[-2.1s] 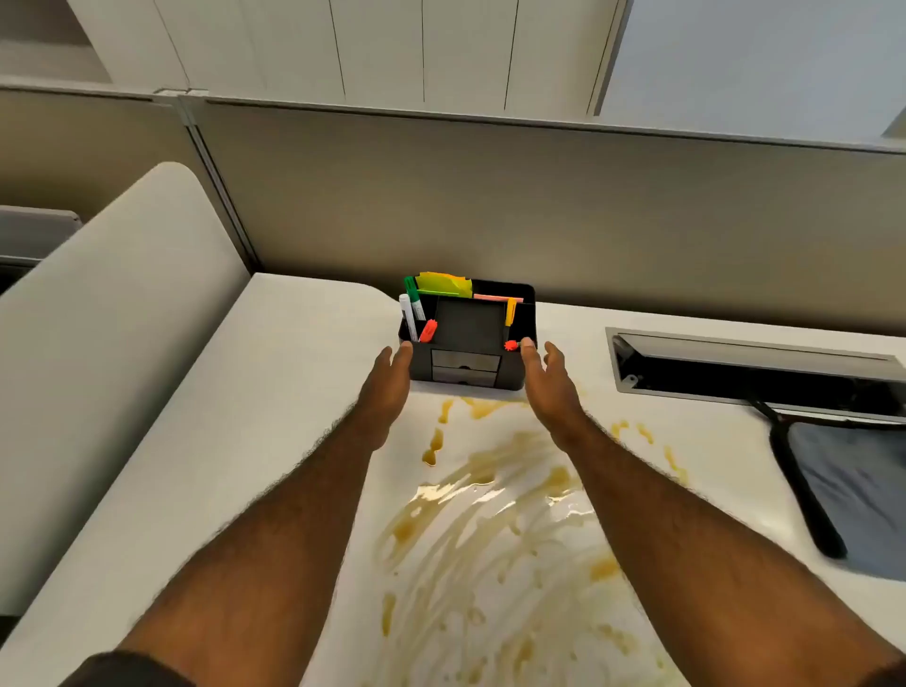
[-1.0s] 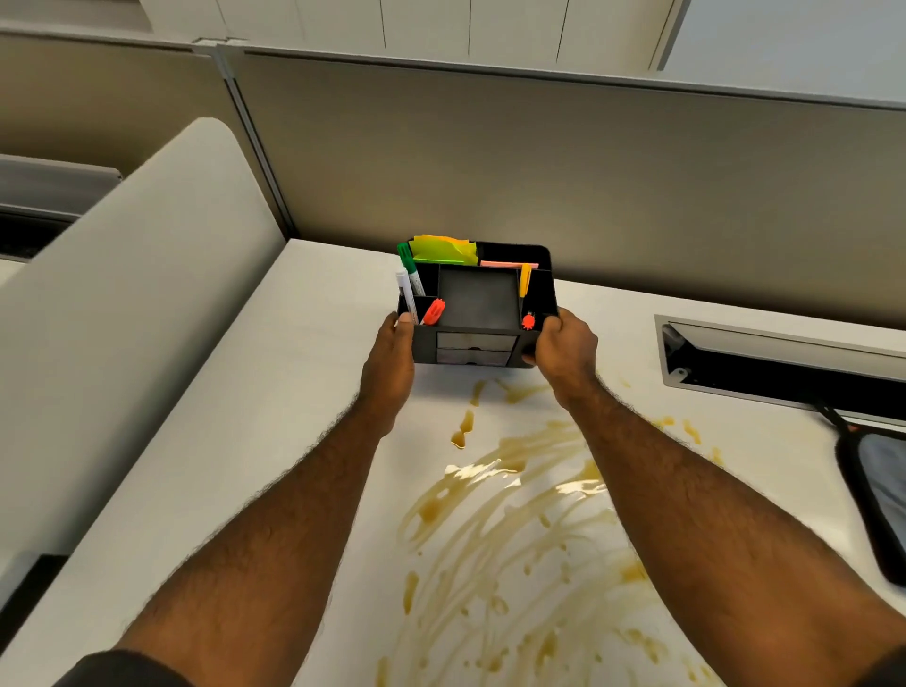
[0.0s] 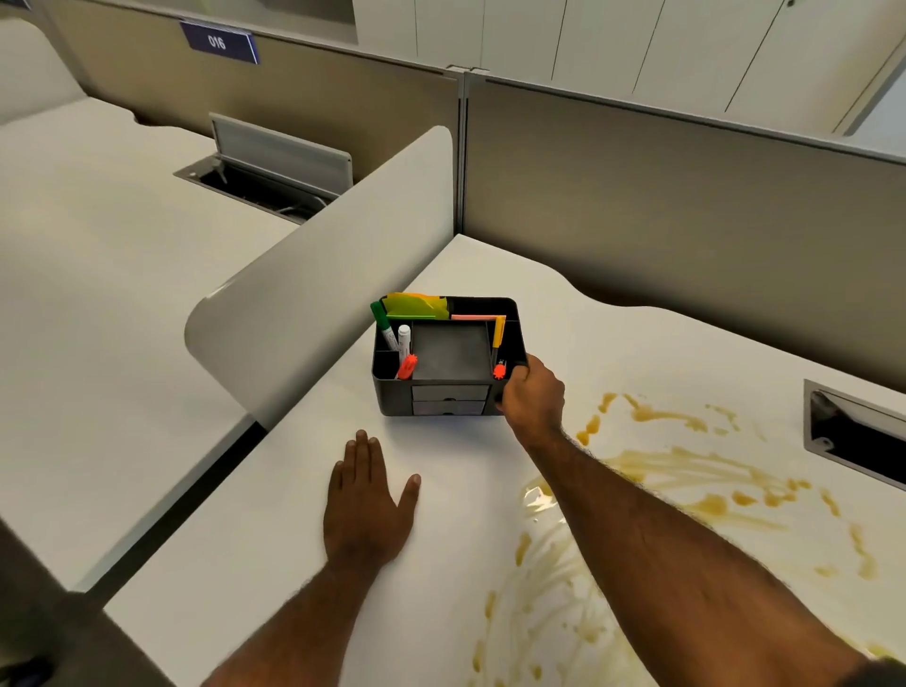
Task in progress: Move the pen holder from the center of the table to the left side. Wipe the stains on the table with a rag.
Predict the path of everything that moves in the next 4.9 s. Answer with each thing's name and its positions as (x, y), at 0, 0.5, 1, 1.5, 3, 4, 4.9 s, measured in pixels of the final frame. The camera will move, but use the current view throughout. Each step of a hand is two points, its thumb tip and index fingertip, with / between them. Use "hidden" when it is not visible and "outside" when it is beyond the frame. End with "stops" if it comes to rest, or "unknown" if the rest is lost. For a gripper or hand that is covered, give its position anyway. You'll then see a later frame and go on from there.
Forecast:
gray rag with black trim: hidden hidden hidden hidden outside outside (775, 482)
left hand: (412, 477)/(368, 438) (413, 476)/(368, 438) (417, 479)/(382, 435) (531, 474)/(502, 472) outside (860, 469)/(847, 431) (569, 443)/(564, 412)
right hand: (524, 366)/(513, 363) (517, 378)/(509, 373) (538, 386)/(529, 406) (655, 441)/(664, 435) outside outside (722, 459)/(752, 424)

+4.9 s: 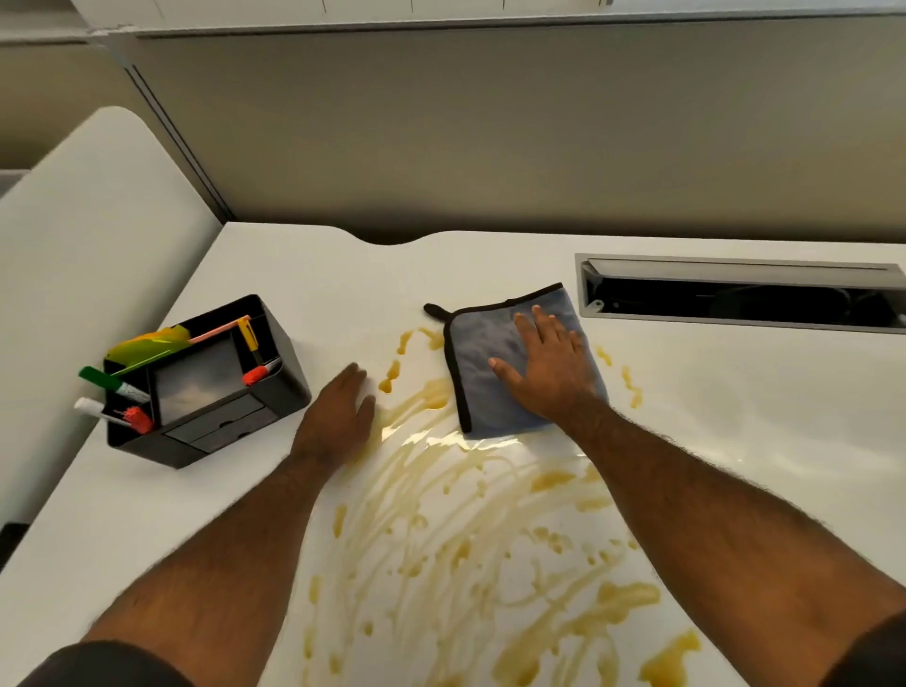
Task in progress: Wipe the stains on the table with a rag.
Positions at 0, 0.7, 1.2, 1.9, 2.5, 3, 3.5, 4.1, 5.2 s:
gray rag with black trim: (518, 363) (525, 342) (522, 335) (624, 398) (548, 358) (474, 327) (451, 378) (692, 424) (421, 394)
left hand: (368, 398)/(361, 368) (314, 444)/(322, 410) (305, 448)/(317, 418) (304, 449)/(314, 419) (306, 447)/(316, 418) (306, 449)/(315, 419) (304, 447)/(311, 415) (295, 463)/(300, 429) (273, 495)/(254, 450)
right hand: (493, 357)/(521, 314) (500, 329)/(527, 297) (453, 319)/(511, 297) (574, 358)/(609, 348) (497, 334)/(523, 314) (421, 325)/(437, 296) (404, 394)/(398, 363) (636, 389)/(664, 365) (358, 401)/(375, 364)

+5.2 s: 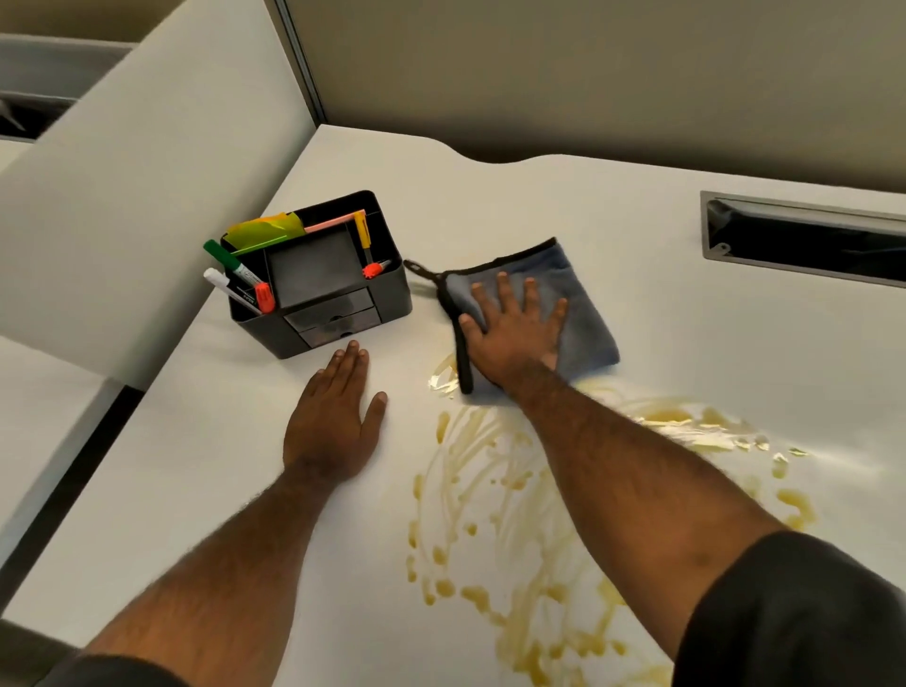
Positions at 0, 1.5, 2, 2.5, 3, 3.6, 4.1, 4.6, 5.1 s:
gray rag with black trim: (529, 317) (803, 413) (524, 372) (533, 419) (849, 506) (742, 506) (532, 425) (453, 460) (694, 483)
left hand: (379, 395)/(359, 351) (373, 396)/(358, 352) (370, 394)/(357, 351) (370, 394)/(357, 352) (371, 394)/(358, 353) (372, 395)/(359, 353) (370, 393)/(360, 351) (363, 417)/(351, 366) (352, 405)/(347, 366)
right hand: (466, 315)/(482, 282) (739, 378)/(765, 356) (469, 369)/(486, 336) (482, 418)/(492, 375) (781, 462)/(813, 441) (683, 460)/(715, 436) (466, 420)/(498, 379) (400, 476)/(408, 428) (634, 470)/(646, 431)

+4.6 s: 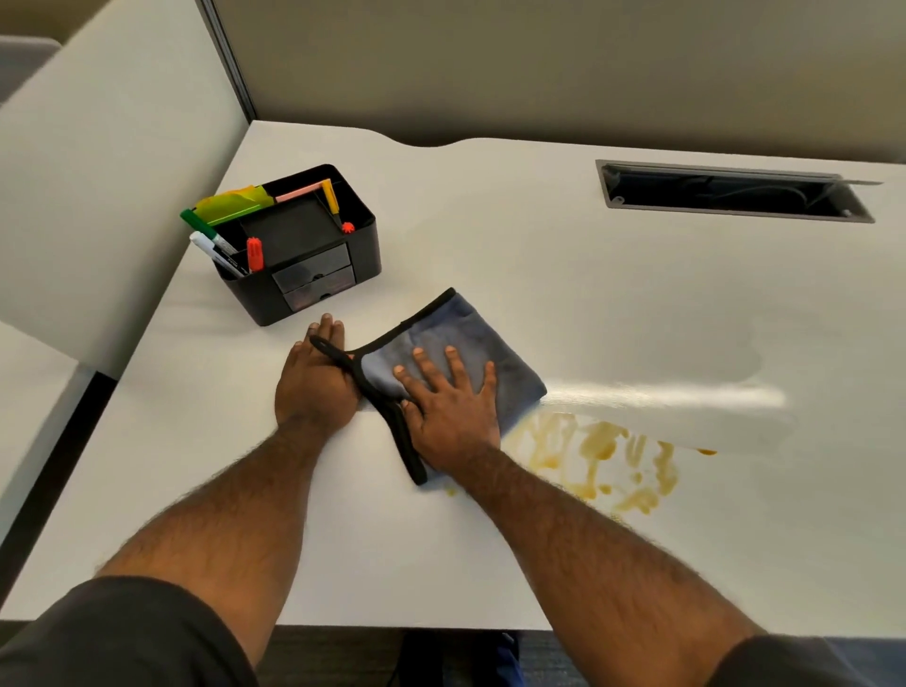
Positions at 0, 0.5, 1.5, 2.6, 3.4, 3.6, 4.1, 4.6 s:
gray rag with black trim: (446, 380) (632, 362) (582, 426) (521, 457) (718, 517) (644, 539) (455, 531) (635, 522)
left hand: (354, 365)/(335, 323) (344, 354)/(331, 323) (352, 376)/(330, 341) (324, 397)/(304, 362) (345, 419)/(318, 381) (346, 417)/(320, 380) (334, 409)/(322, 386) (404, 387)/(394, 374)
right hand: (404, 399)/(401, 363) (588, 362)/(592, 334) (520, 416)/(543, 381) (479, 479)/(483, 434) (665, 510)/(678, 475) (588, 540)/(599, 496) (415, 601)/(409, 553) (596, 540)/(591, 495)

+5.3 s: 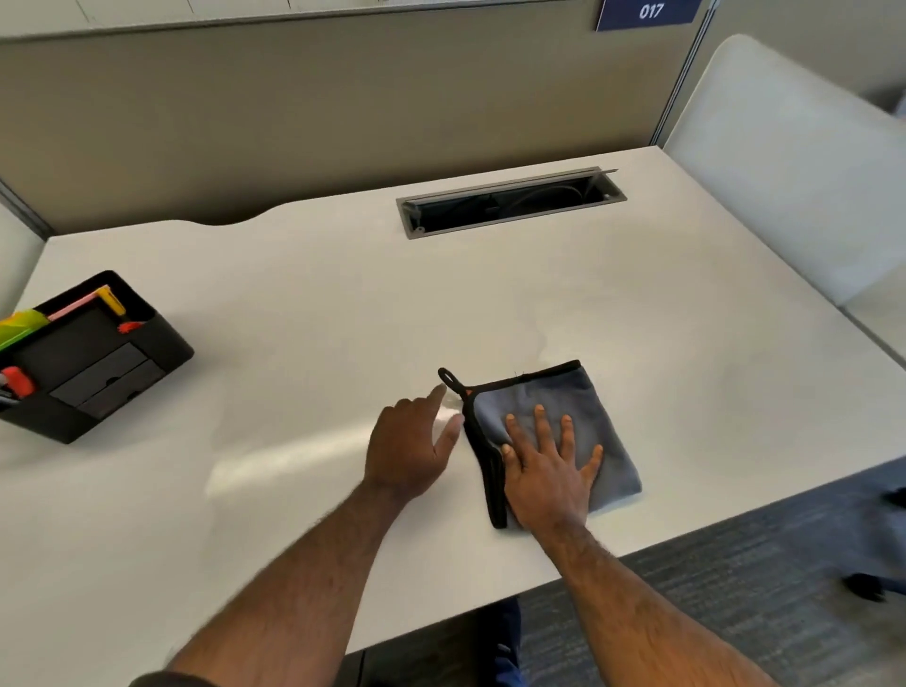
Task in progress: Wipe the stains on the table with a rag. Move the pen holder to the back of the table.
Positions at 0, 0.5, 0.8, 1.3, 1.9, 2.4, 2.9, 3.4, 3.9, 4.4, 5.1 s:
black pen holder: (82, 357) (82, 357) (82, 357) (82, 357) (82, 357) (82, 357) (82, 357) (82, 357) (82, 357) (82, 357) (107, 358)
gray rag with black trim: (551, 443) (539, 442) (537, 452) (543, 401) (624, 261) (596, 262) (606, 265) (601, 252) stops
left hand: (457, 417)/(440, 392) (510, 388)/(492, 358) (504, 383)/(503, 368) (525, 326)/(527, 314) (600, 199)/(594, 185) (572, 199)/(570, 191) (589, 248)/(576, 223) (540, 245)/(520, 222) (415, 246)/(385, 220) (157, 312)/(142, 312) (128, 440)/(54, 438)
right hand: (507, 446)/(513, 413) (559, 396)/(565, 373) (575, 392)/(579, 376) (598, 340)/(595, 317) (671, 185)/(668, 171) (632, 195)/(633, 170) (588, 226)/(600, 216) (551, 217)/(561, 211) (441, 218)/(452, 212) (240, 273)/(256, 256) (152, 349)/(145, 317)

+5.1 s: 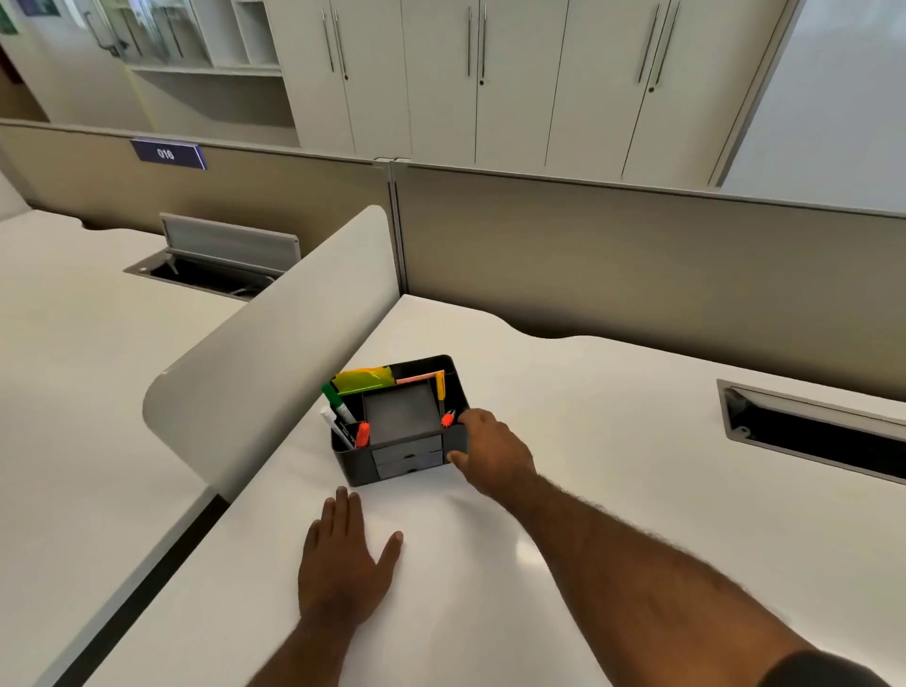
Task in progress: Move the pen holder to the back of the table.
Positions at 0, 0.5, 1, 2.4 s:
black pen holder: (399, 419) (399, 416) (418, 392) (575, 356)
left hand: (395, 528)/(347, 486) (403, 510)/(345, 481) (403, 514)/(344, 486) (456, 441)/(427, 409)
right hand: (451, 452)/(457, 418) (450, 440)/(456, 428) (459, 426)/(466, 421) (606, 381)/(622, 382)

